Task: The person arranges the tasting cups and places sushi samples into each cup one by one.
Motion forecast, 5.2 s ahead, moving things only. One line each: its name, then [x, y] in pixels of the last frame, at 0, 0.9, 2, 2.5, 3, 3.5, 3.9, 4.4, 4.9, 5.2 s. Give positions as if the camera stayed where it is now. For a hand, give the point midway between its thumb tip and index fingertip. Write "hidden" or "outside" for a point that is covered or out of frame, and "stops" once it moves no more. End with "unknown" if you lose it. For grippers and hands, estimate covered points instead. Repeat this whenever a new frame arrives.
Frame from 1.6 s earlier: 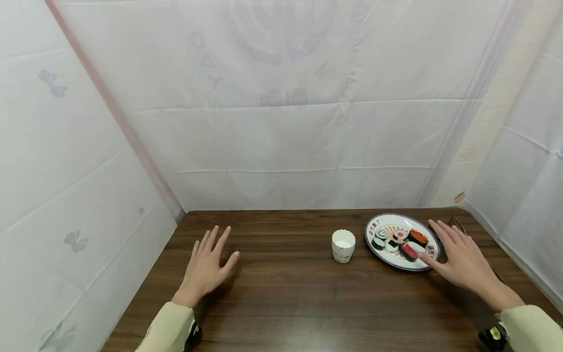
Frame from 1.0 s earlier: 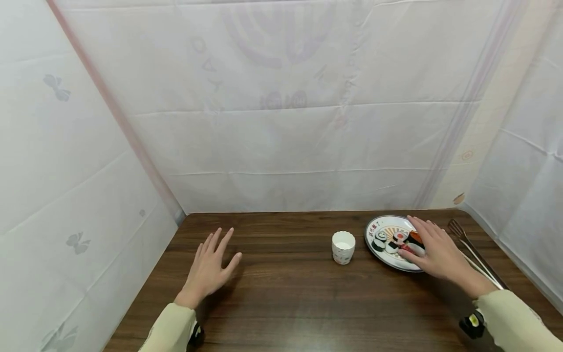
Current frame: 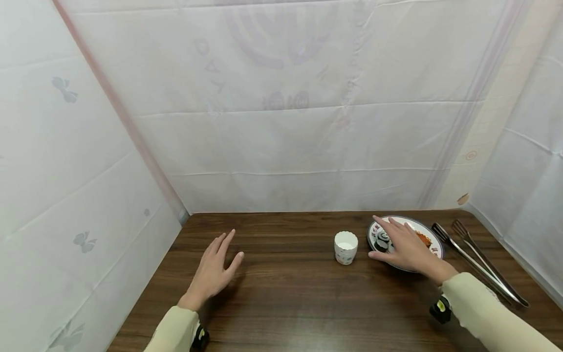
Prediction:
stack of white paper cups: [346, 248] [346, 248] [341, 249] [335, 251] [329, 251] [324, 253] stops
left hand: [230, 243] [230, 246] [231, 246] [240, 245] [248, 246] [266, 251] [282, 255] [301, 254] [309, 257] [309, 258]
right hand: [365, 236] [343, 243] [332, 248] [327, 252] [320, 253] [314, 255] stops

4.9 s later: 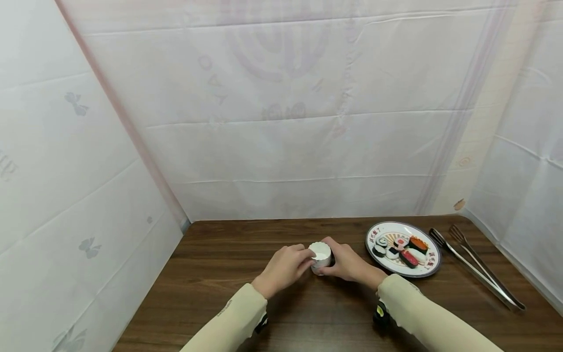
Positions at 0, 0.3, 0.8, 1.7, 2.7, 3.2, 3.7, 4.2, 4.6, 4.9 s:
white paper cup: hidden [320, 254] [319, 254] [311, 239] [269, 242] [253, 246] [239, 251] [229, 257] stops
left hand: [308, 262] [308, 262] [308, 262] [298, 248] [256, 250] [240, 254] [226, 259] [215, 265] stops

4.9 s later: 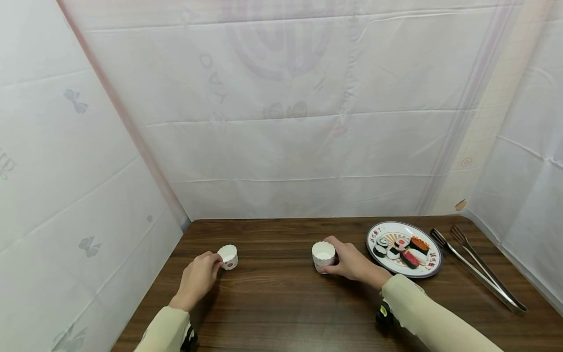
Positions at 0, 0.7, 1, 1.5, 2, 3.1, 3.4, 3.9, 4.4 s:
left hand: [213, 265] [214, 265] [219, 257] [232, 246] [246, 243] [294, 247] [308, 249] [316, 253] [317, 260]

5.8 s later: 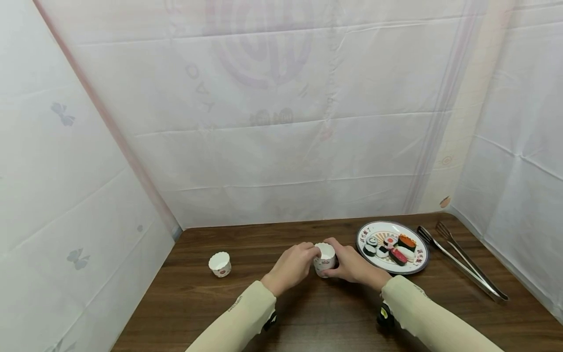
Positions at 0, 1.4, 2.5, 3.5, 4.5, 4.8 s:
stack of white paper cups: [325, 264] [325, 262] [329, 262] [337, 265] stops
white paper cup: [325, 256] [280, 247] [258, 260] stops
left hand: [309, 259] [269, 255] [248, 267] [244, 272] stops
right hand: [314, 259] [315, 260] [319, 261] [326, 263] stops

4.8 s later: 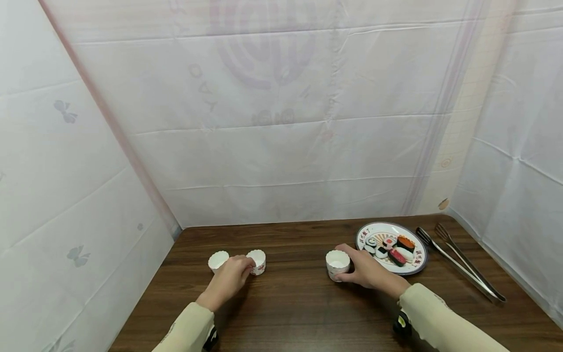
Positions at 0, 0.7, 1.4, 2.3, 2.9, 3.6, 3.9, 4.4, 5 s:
left hand: [245, 271] [250, 267] [272, 254] [303, 252] [318, 257] [328, 267] stops

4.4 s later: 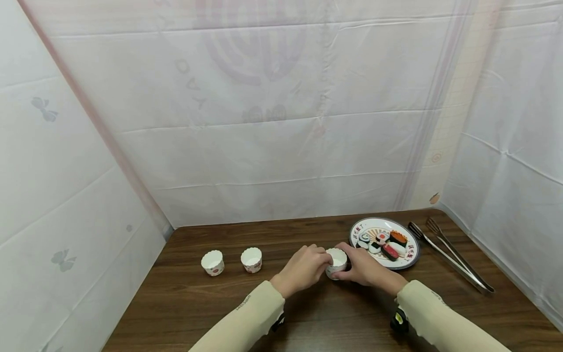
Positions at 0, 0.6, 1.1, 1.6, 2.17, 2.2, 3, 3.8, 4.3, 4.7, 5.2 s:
white paper cup: [336, 260] [336, 259] [331, 247] [312, 243] [299, 248] [298, 248] [291, 258] stops
left hand: [323, 267] [322, 265] [319, 253] [301, 250] [289, 255] [288, 256] [280, 266] [280, 266] [278, 267] [283, 262] [296, 251]

